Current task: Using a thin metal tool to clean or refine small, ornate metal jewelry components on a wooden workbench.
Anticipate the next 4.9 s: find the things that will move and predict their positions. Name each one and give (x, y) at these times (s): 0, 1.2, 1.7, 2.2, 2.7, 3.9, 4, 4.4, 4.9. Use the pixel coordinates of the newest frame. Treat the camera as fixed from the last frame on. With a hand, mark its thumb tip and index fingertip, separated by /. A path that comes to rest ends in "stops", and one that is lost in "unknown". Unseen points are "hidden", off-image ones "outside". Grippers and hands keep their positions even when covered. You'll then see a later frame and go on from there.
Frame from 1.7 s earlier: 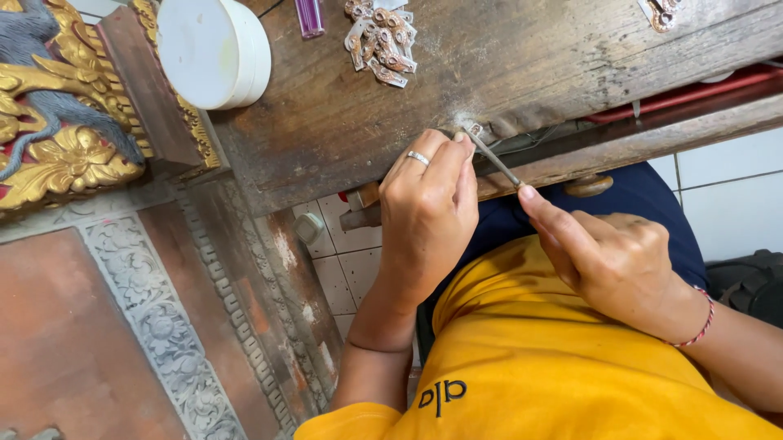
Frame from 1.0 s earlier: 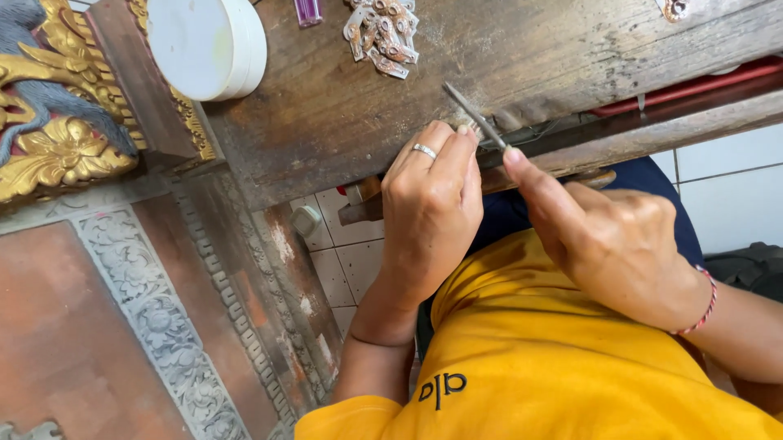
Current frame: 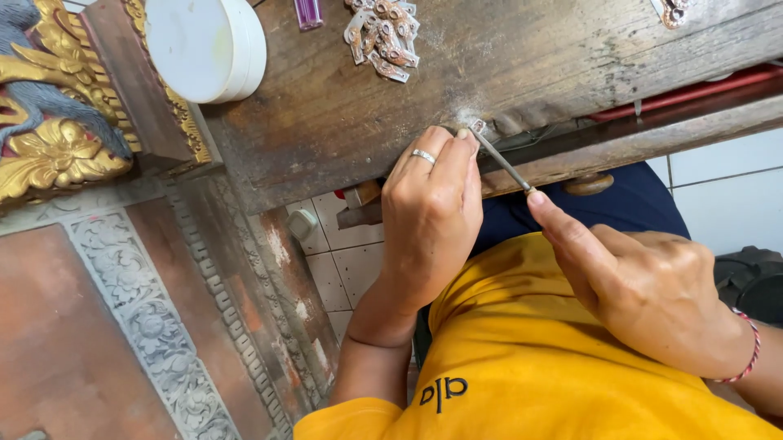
needle file with wooden handle: (514, 175) (500, 134) (502, 130) (521, 169) (514, 165) outside outside outside outside
small ornate metal jewelry piece: (476, 126) (479, 132) (478, 131) (480, 127) (480, 125) hidden hidden (437, 52) (437, 52)
left hand: (463, 141)/(472, 156) (447, 147)/(459, 162) (444, 143)/(455, 168) (461, 144)/(462, 169) (465, 141)/(465, 163) (389, 82)/(396, 83) (392, 70)/(384, 27) (347, 41)/(348, 110) (367, 38)/(379, 76)
right hand: (560, 235)/(536, 199) (542, 185)/(525, 160) (538, 182)/(522, 156) (561, 222)/(543, 195) (554, 226)/(535, 192) outside outside outside outside

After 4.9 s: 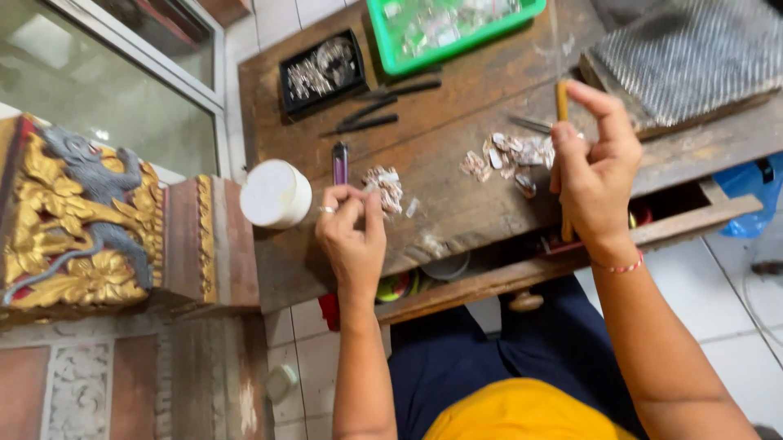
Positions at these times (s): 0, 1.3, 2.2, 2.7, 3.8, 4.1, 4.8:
needle file with wooden handle: (562, 93) (557, 94) (515, 242) (499, 237) (476, 272) (453, 259) (458, 236)
small ornate metal jewelry piece: hidden hidden (485, 269) (467, 265) (422, 246) stops
left hand: (374, 191)/(378, 213) (480, 149)/(488, 144) (477, 279)/(468, 266) (454, 274)/(451, 267) (419, 250)/(422, 252) (413, 252)/(420, 255) (411, 246)/(416, 260)
right hand: (562, 121)/(566, 89) (557, 129)/(565, 96) (504, 273)/(501, 263) (493, 268)/(492, 266) (504, 307)/(492, 281) (483, 293)/(465, 272) (484, 272)/(472, 248)

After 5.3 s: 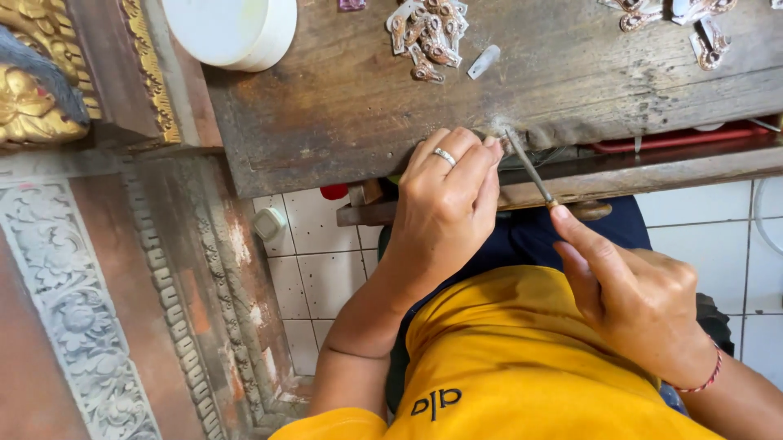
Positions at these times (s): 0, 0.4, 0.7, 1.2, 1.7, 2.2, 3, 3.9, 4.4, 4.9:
needle file with wooden handle: (541, 186) (522, 131) (541, 189) (523, 145) (512, 163) (510, 148) (523, 145) (539, 185) (504, 158) (506, 166)
right hand: (568, 245)/(560, 215) (550, 195)/(540, 160) (567, 245)/(561, 217) (551, 208)/(542, 171) (543, 222)/(533, 189) (536, 206)/(528, 177) (544, 213)/(539, 174) (565, 244)/(562, 210) (538, 213)/(523, 183) (545, 221)/(525, 191)

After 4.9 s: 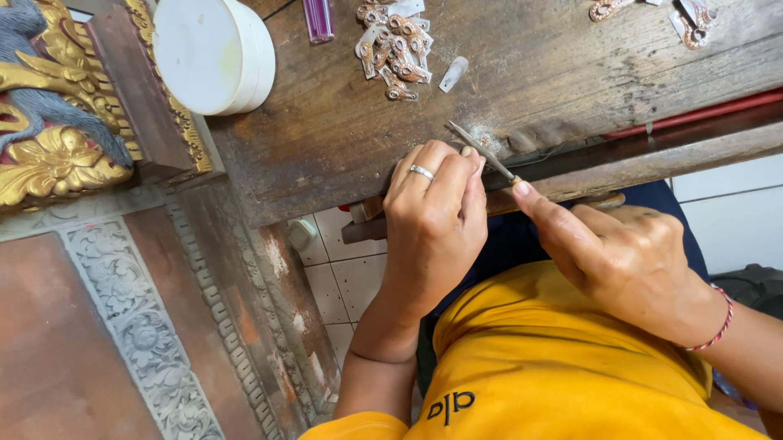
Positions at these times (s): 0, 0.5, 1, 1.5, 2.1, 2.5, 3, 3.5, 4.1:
needle file with wooden handle: (498, 166) (498, 151) (527, 192) (527, 174) (515, 153) (520, 192) (524, 193) (525, 194) (685, 58)
small ornate metal jewelry piece: (477, 150) (478, 147) (479, 147) (479, 149) (478, 149) (478, 149) (477, 150) (477, 148) (444, 114)
left hand: (471, 156)/(471, 180) (472, 154)/(474, 177) (472, 154)/(472, 181) (473, 156)/(475, 180) (473, 158)/(472, 183) (471, 157)/(473, 181) (474, 157)/(472, 179) (474, 154)/(472, 185) (441, 121)/(434, 126)
right hand: (545, 218)/(519, 191) (539, 209)/(518, 176) (563, 252)/(549, 215) (566, 236)/(553, 199) (550, 220)/(540, 179) (556, 244)/(544, 214) (564, 252)/(548, 217) (576, 256)/(545, 220) (689, 124)/(714, 67)

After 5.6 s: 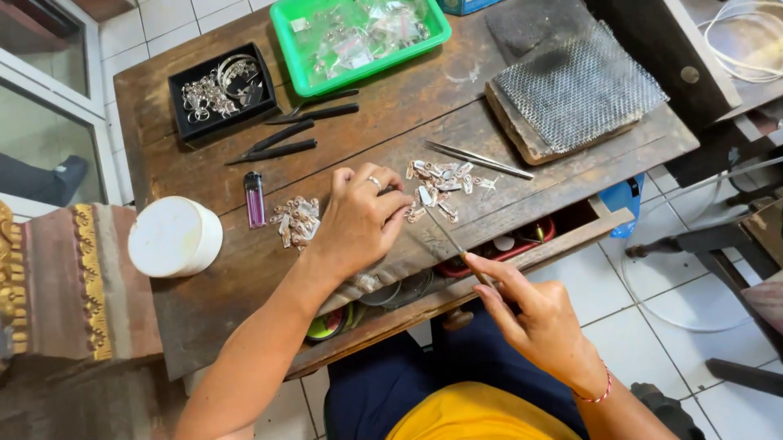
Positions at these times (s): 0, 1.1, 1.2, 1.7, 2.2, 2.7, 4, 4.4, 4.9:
needle file with wooden handle: (460, 249) (455, 263) (456, 261) (424, 280) (401, 276) (399, 298) (398, 298) (382, 289) (384, 274)
small ornate metal jewelry piece: hidden hidden hidden (417, 314) (394, 311) (358, 287) stops
left hand: (402, 209)/(410, 206) (409, 212)/(404, 211) (393, 196)/(390, 202) (412, 318)/(410, 314) (388, 318)/(392, 311) (361, 294)/(354, 289) (352, 288)/(359, 299) stops
right hand: (481, 290)/(471, 258) (478, 306)/(467, 274) (478, 305)/(470, 271) (426, 320)/(422, 308) (404, 311)/(404, 314) (425, 331)/(413, 303) (435, 329)/(417, 314) (418, 317)/(400, 302) (415, 309)/(399, 287)

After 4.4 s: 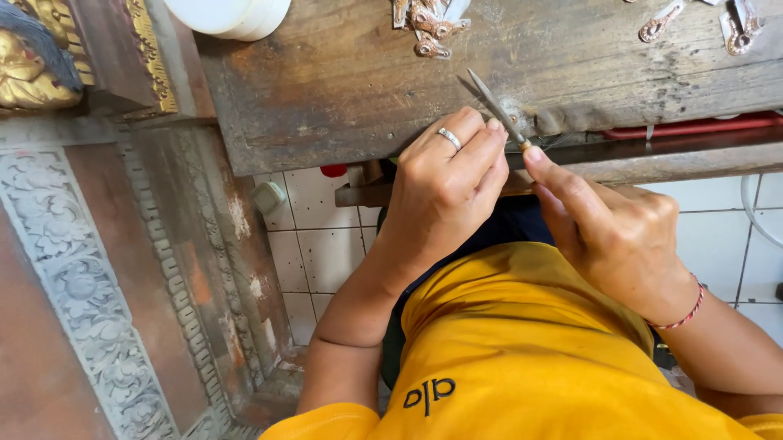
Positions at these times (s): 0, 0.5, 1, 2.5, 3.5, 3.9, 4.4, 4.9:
needle file with wooden handle: (513, 130) (527, 109) (542, 170) (552, 109) (546, 157) (527, 165) (543, 167) (521, 151)
right hand: (550, 183)/(534, 157) (553, 173)/(546, 136) (573, 223)/(567, 197) (577, 177)/(573, 139) (568, 218)/(570, 183) (557, 223)/(546, 193) (569, 223)/(567, 194) (555, 204)/(541, 177)

